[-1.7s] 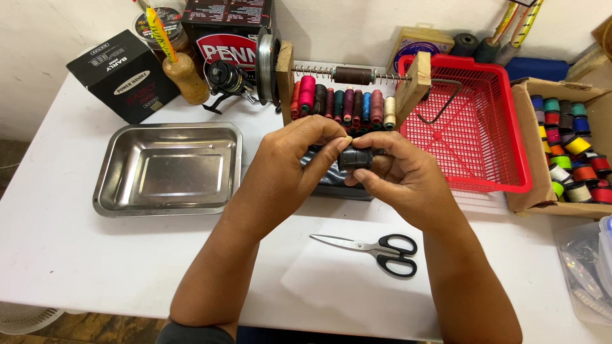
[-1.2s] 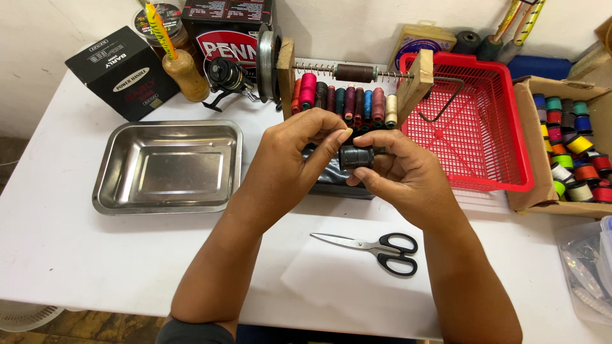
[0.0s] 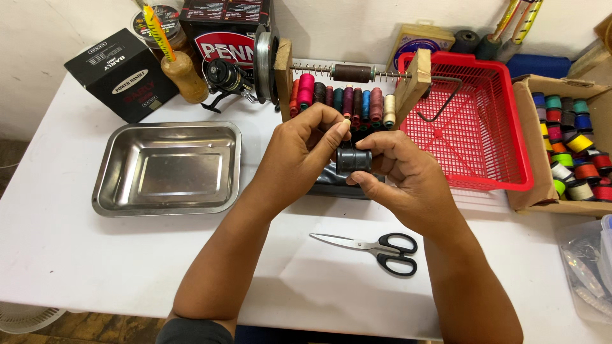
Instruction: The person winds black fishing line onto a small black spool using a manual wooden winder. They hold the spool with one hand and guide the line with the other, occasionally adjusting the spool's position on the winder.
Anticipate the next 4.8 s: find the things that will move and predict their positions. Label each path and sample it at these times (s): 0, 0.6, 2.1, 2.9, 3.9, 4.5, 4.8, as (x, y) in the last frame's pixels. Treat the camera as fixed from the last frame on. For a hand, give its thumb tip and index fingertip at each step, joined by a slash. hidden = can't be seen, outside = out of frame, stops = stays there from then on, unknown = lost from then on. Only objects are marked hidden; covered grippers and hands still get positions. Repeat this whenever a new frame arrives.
small black spool of line: (354, 160) (389, 140) (403, 127) (404, 126) (382, 151) (383, 151) (412, 137)
left hand: (346, 125)/(344, 138) (367, 143)/(371, 143) (385, 169)/(390, 150) (387, 168)/(393, 149) (363, 171)/(371, 132) (364, 167)/(371, 130) (389, 187)/(388, 111)
right hand: (356, 182)/(361, 150) (389, 155)/(399, 132) (409, 135)/(414, 124) (407, 135)/(411, 118) (383, 165)/(388, 141) (383, 164)/(385, 144) (423, 142)/(418, 131)

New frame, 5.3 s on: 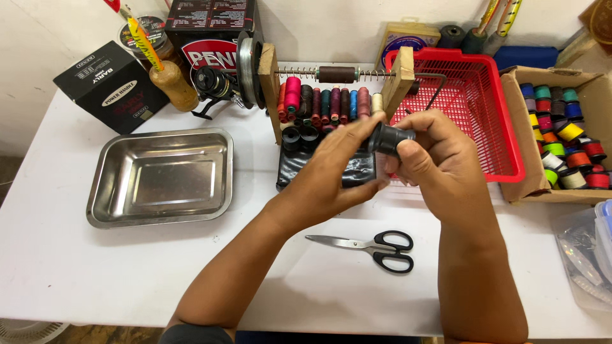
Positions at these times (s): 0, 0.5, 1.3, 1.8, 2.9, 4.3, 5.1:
small black spool of line: (391, 140) (400, 123) (375, 133) (384, 122) (375, 123) (371, 135) (370, 134)
left hand: (386, 182)/(382, 117) (379, 176)/(376, 171) (360, 149)/(366, 118) (359, 144)/(354, 137) (361, 142)/(363, 148) (358, 141)/(367, 120) (358, 138)/(366, 117)
right hand: (405, 145)/(399, 132) (410, 132)/(408, 117) (385, 149)/(375, 121) (396, 133)/(398, 118) (383, 134)/(388, 121) (380, 143)/(375, 127) (373, 149)/(373, 127)

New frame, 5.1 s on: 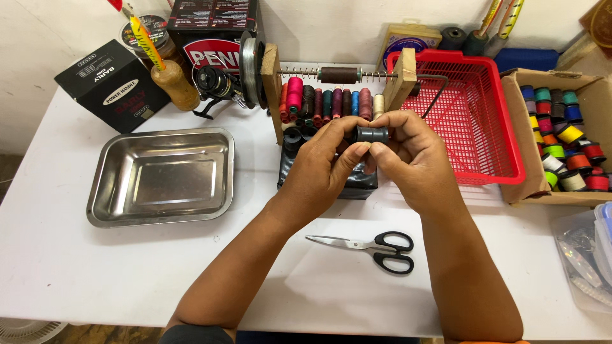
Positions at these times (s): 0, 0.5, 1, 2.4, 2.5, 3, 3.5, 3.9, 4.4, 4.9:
small black spool of line: (371, 135) (371, 136) (370, 138) (375, 136) (374, 137) (374, 136) (375, 137) (395, 167) (415, 183) (422, 185)
left hand: (360, 139)/(367, 117) (360, 138)/(366, 120) (358, 140)/(365, 125) (357, 144)/(368, 117) (357, 144)/(368, 117) (359, 145)/(368, 120) (358, 139)/(369, 122) (381, 163)/(392, 151) (391, 184)/(396, 170) (402, 198)/(405, 185)
right hand: (374, 150)/(374, 128) (381, 145)/(374, 129) (367, 153)/(369, 127) (375, 149)/(372, 130) (375, 148)/(370, 131) (375, 149)/(370, 132) (399, 128)/(372, 119) (427, 143)/(373, 140) (465, 179)/(395, 175) (495, 220)/(403, 181)

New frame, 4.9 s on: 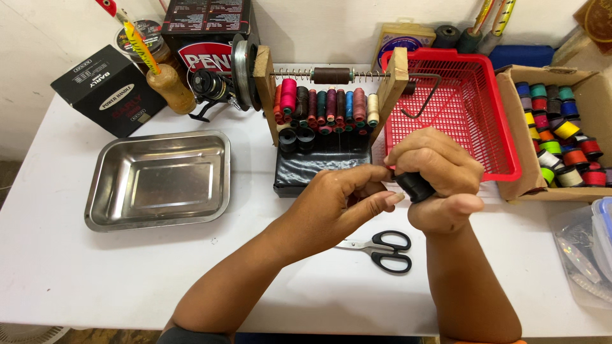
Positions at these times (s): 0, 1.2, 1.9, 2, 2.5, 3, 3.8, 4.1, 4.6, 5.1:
small black spool of line: (414, 184) (410, 199) (392, 152) (404, 145) (446, 109) (386, 140) (391, 185) (456, 151) (449, 102) (361, 138)
left hand: (395, 197)/(398, 184) (405, 199)/(406, 184) (378, 182)/(370, 132) (375, 173)/(372, 147) (357, 159)/(354, 161) (339, 161)/(335, 166) (346, 145)/(344, 149) (367, 164)/(362, 142) (362, 206)/(358, 201) (327, 175)/(325, 173)
right hand: (486, 218)/(397, 181) (466, 213)/(382, 191) (386, 168)/(398, 133) (401, 164)/(413, 126) (447, 127)/(466, 101) (389, 156)/(396, 124) (403, 206)/(405, 164) (473, 179)/(479, 130) (458, 116)/(469, 93) (366, 153)/(371, 126)

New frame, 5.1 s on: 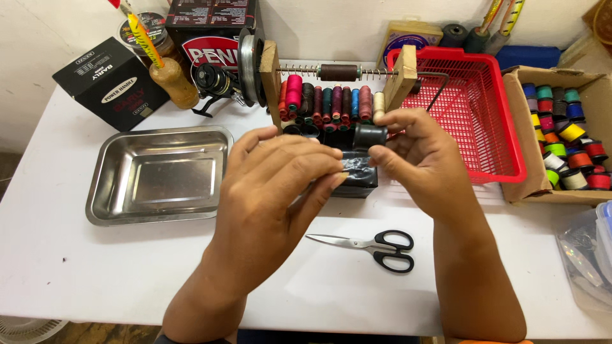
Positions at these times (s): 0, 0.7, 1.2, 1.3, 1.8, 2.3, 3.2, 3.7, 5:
small black spool of line: (370, 137) (342, 186) (386, 185) (407, 170) (440, 119) (384, 135) (349, 182) (395, 189) (377, 142)
left hand: (339, 173)/(337, 171) (316, 121)/(313, 120) (345, 132)/(348, 137) (357, 140)/(359, 150) (372, 178)/(369, 177) (353, 181)/(346, 180) (323, 126)/(315, 126) (348, 137)/(345, 142) (340, 188)/(336, 185)
right hand: (374, 152)/(380, 125) (347, 204)/(347, 178) (391, 208)/(400, 169) (412, 193)/(431, 156) (444, 134)/(461, 112) (386, 149)/(393, 128) (354, 202)/(355, 172) (405, 214)/(413, 172) (380, 159)/(387, 134)

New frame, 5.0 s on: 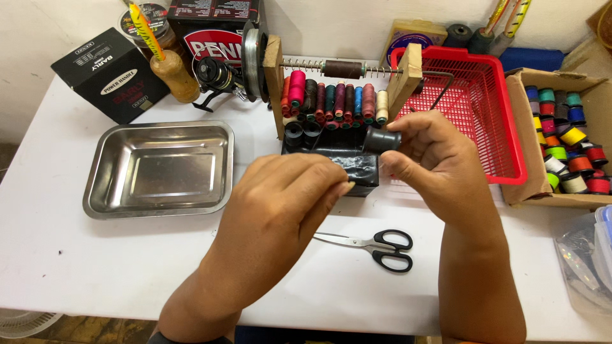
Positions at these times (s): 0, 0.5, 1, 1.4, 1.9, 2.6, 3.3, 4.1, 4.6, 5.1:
small black spool of line: (382, 140) (354, 173) (359, 182) (424, 164) (458, 121) (374, 144) (353, 164) (362, 180) (418, 192) (456, 155)
left hand: (345, 186)/(341, 182) (324, 133)/(320, 131) (332, 124)/(327, 127) (359, 146)/(354, 152) (368, 198)/(368, 179) (344, 182)/(338, 182) (317, 129)/(317, 132) (325, 118)/(325, 119) (356, 152)/(355, 157) (375, 195)/(377, 187)
right hand: (384, 157)/(392, 133) (360, 195)/(360, 164) (366, 205)/(365, 170) (430, 188)/(447, 149) (460, 141)/(482, 113) (379, 163)/(385, 134) (360, 183)/(357, 159) (372, 197)/(371, 174) (432, 211)/(442, 182) (473, 178)/(492, 144)

